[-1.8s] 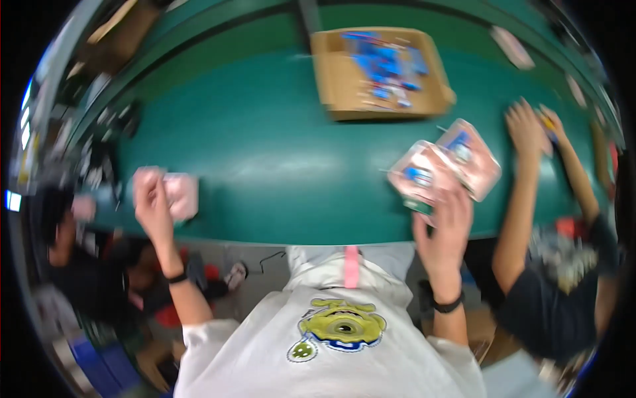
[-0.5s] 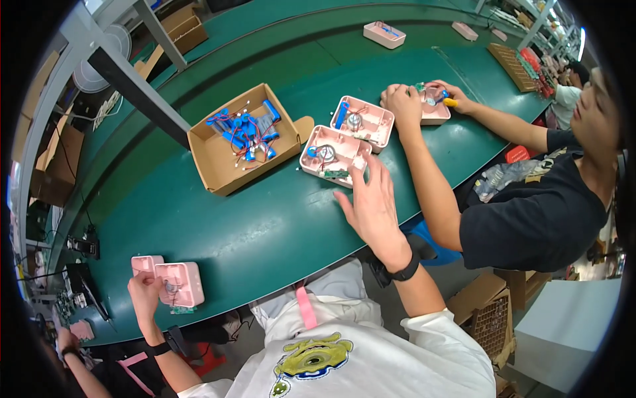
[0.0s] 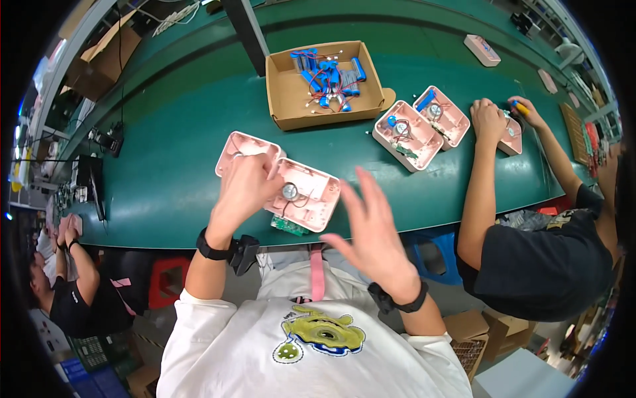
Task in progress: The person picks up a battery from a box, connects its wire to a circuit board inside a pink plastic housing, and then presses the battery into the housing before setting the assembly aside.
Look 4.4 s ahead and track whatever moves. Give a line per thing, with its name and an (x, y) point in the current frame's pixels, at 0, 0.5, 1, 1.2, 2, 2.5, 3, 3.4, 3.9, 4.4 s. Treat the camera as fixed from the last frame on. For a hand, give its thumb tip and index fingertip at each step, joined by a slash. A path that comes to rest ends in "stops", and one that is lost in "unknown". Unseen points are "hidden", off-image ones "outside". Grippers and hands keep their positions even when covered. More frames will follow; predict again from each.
pink plastic housing with speaker: (303, 195) (315, 191) (315, 194) (321, 195) (330, 200) stops
pink plastic housing with speaker: (247, 155) (239, 161) stops
small green circuit board: (289, 227) (294, 211) (288, 186) (295, 185) (318, 182) stops
left hand: (278, 177)/(262, 177) (269, 181)/(250, 189) (294, 196)/(280, 177) (302, 193)/(292, 178) (322, 189)/(315, 178) stops
right hand: (340, 226)/(353, 182) (323, 228)/(341, 183) (335, 212)/(341, 200) (335, 209)/(340, 204) (336, 167)/(332, 162) (327, 192)/(327, 190) (332, 192)/(332, 186) (334, 183)/(338, 179) (334, 187)/(337, 183) (331, 189)/(336, 186)

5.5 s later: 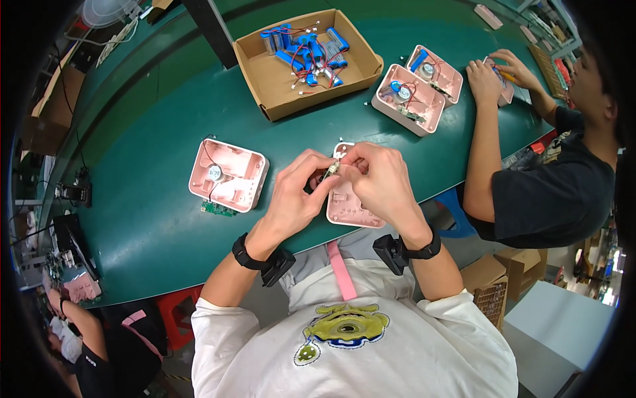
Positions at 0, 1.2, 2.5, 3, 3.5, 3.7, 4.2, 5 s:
blue battery with wire lead: hidden hidden hidden (322, 80) (317, 87) (337, 78) (373, 130) (363, 174)
right hand: (346, 167)/(348, 163) (332, 82)/(323, 87) (322, 76)/(314, 73) (325, 93)/(312, 94) (327, 83)/(317, 81) (331, 61)/(319, 57) (376, 66)/(360, 50) (360, 154)/(358, 146)

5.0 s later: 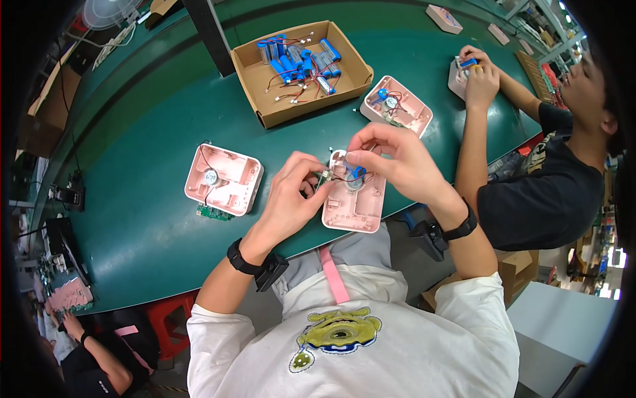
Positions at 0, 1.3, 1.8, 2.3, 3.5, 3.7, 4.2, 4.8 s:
pink plastic housing with speaker: (355, 192) (355, 192) (347, 197) (348, 198) (403, 115) stops
pink plastic housing with speaker: (224, 179) (224, 179) (224, 179) (224, 179) (224, 179) (226, 178) (312, 194) (326, 196)
blue battery with wire lead: (356, 175) hidden hidden hidden (399, 103) (392, 98) stops
small green circuit board: (322, 178) (326, 177) (326, 180) (325, 186) (395, 135) stops
small green circuit board: (214, 212) (214, 212) (214, 212) (214, 212) (214, 212) (215, 212) (279, 212) (291, 182)
left hand: (329, 185)/(323, 172) (329, 183)/(325, 175) (327, 186)/(325, 176) (322, 182)/(325, 173) (218, 184)/(214, 168) (193, 180)/(189, 170) (283, 168)/(285, 160) (295, 189)/(289, 176)
right hand: (353, 158)/(351, 150) (342, 176)/(342, 170) (341, 181)/(339, 172) (339, 184)/(338, 168) (399, 144)/(402, 113) (367, 163)/(371, 139) (319, 167)/(324, 142) (351, 147)/(343, 136)

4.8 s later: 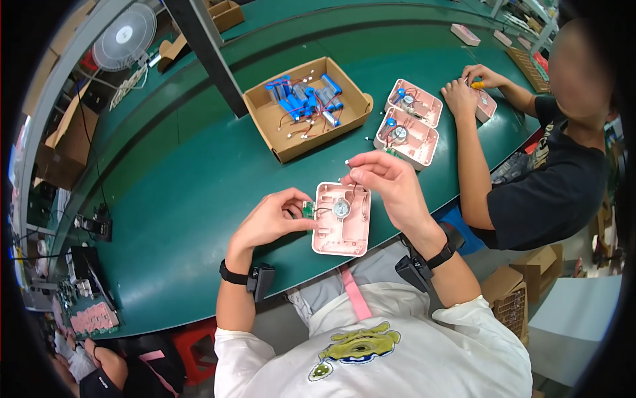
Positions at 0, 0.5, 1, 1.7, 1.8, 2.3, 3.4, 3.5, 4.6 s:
right hand: (357, 173)/(349, 165) (363, 181)/(359, 176) (351, 210)/(348, 207) (337, 213)/(340, 208) (336, 205)/(339, 201) (331, 205)/(334, 200) (333, 129)/(328, 123) (328, 114)/(322, 107) (332, 94)/(322, 92)

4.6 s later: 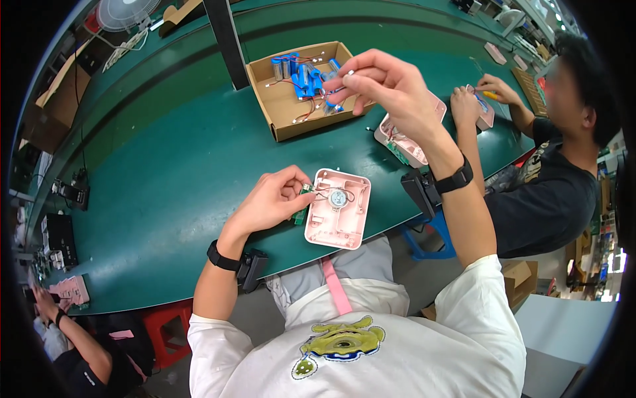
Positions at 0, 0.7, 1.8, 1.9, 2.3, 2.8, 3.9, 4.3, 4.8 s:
blue battery with wire lead: (329, 103) (332, 173) (332, 177) (327, 178) (325, 176) (328, 179) (321, 177) (321, 177) (328, 178)
left hand: (313, 198)/(305, 190) (313, 199)/(306, 189) (315, 197)/(308, 190) (317, 196)/(309, 191) (316, 193)/(310, 192) (315, 198)/(314, 190) (313, 205)/(318, 197) (312, 204)/(312, 191) (313, 201)/(312, 189)
right hand: (351, 75)/(340, 71) (358, 149)/(347, 145) (342, 190)/(342, 183) (339, 189)/(337, 182) (336, 194)/(330, 188) (340, 201)/(331, 197) (356, 211)/(354, 196) (337, 193)/(332, 176) (332, 200)/(334, 193)

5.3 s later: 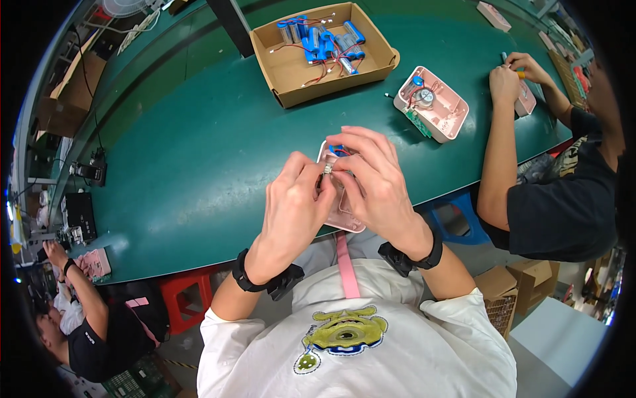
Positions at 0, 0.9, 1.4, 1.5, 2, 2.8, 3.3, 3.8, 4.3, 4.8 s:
pink plastic housing with speaker: (343, 189) (336, 195) (326, 192) stops
blue battery with wire lead: (338, 151) (345, 154) (355, 172) (356, 171) (339, 158) (334, 158) (316, 166) (314, 174) (317, 174) (321, 170)
small green circuit board: (325, 171) (309, 160) (308, 168) (309, 165) (314, 175) (301, 170) (287, 170) (287, 172) (286, 170) (293, 160)
left hand: (325, 179)/(325, 166) (311, 168)/(312, 155) (309, 176)/(308, 164) (311, 176)/(309, 160) (316, 182)/(315, 167) (307, 177)/(306, 161) (291, 175)/(285, 162) (291, 174)/(284, 164) (289, 173)/(285, 162) (293, 165)/(289, 154)
right hand: (344, 174)/(341, 166) (350, 168)/(339, 149) (350, 183)/(353, 161) (349, 182)/(350, 159) (341, 169)/(331, 146) (339, 171)/(331, 146) (327, 173)/(322, 153) (327, 179)/(315, 166) (336, 180)/(320, 163) (340, 175)/(335, 165)

